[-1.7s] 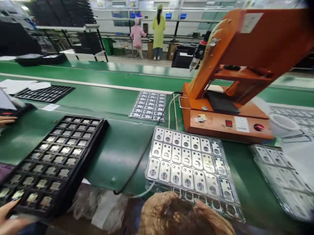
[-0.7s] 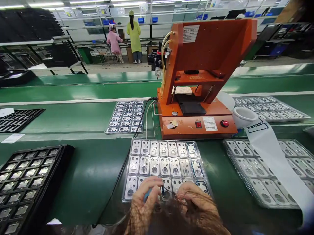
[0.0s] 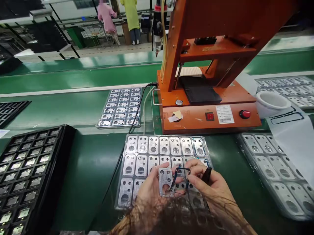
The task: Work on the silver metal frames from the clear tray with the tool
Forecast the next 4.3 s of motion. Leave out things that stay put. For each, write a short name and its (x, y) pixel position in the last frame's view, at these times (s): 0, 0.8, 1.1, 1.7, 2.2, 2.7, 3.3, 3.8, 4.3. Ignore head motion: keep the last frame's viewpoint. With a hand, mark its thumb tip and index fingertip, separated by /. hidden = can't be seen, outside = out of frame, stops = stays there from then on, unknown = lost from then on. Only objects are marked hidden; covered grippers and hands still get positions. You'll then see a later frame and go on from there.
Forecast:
silver metal camera frame: (166, 181) (170, 177) stops
black tweezers tool: (206, 176) (192, 174) (192, 174) (190, 172) (190, 174) (190, 175) (190, 177) stops
thin dark blue adhesive gasket: (180, 179) (172, 180) (172, 180) (170, 178) (171, 179) (170, 179) stops
left hand: (158, 164)/(167, 166) (167, 167)/(172, 164) (168, 167)/(171, 162) (167, 167)/(171, 163) (167, 165)/(170, 163) (166, 165)/(171, 163) (170, 175)/(173, 163) (176, 177)/(173, 163) (174, 178)/(172, 164)
right hand: (187, 176)/(188, 181) (175, 173)/(180, 183) (175, 174)/(179, 184) (174, 172)/(178, 183) (171, 176)/(176, 183) (174, 175)/(177, 182) stops

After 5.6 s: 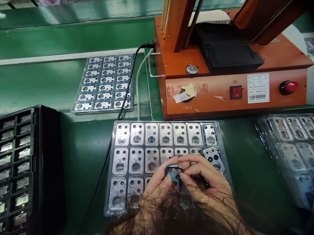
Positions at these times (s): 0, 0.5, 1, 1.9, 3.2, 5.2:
black tweezers tool: (198, 180) (198, 180) (196, 180) (195, 181) (195, 182) (192, 189)
left hand: (172, 175)/(174, 160) (170, 174)/(176, 165) (173, 175)/(178, 164) (173, 175)/(177, 163) (178, 176)/(174, 160) (185, 182)/(177, 165)
right hand: (182, 173)/(184, 183) (182, 174)/(183, 180) (183, 174)/(183, 181) (185, 175)/(182, 178) (184, 175)/(181, 177) (185, 181)/(178, 177)

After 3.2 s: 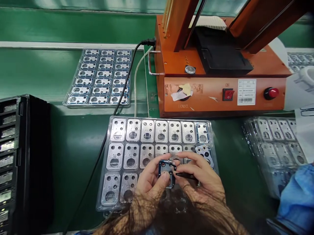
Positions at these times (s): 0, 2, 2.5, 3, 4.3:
black tweezers tool: (187, 176) (184, 183) hidden hidden (195, 176)
left hand: (172, 170)/(168, 156) (178, 177)/(170, 161) (178, 177)/(171, 161) (181, 183)/(173, 163) (187, 180)/(175, 163)

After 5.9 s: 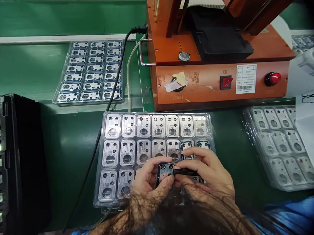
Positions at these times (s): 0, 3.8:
silver metal camera frame: (165, 174) (172, 217)
black tweezers tool: (187, 172) (200, 198)
thin dark blue adhesive gasket: (165, 173) (171, 215)
left hand: (181, 175)/(171, 160) (143, 226)/(168, 207)
right hand: (181, 166)/(175, 168) (177, 194)/(181, 201)

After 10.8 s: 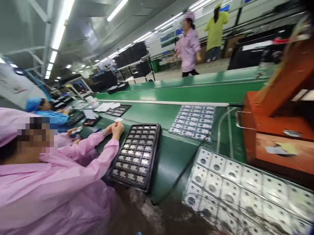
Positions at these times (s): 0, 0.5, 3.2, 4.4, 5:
silver metal camera frame: outside outside outside outside (241, 227)

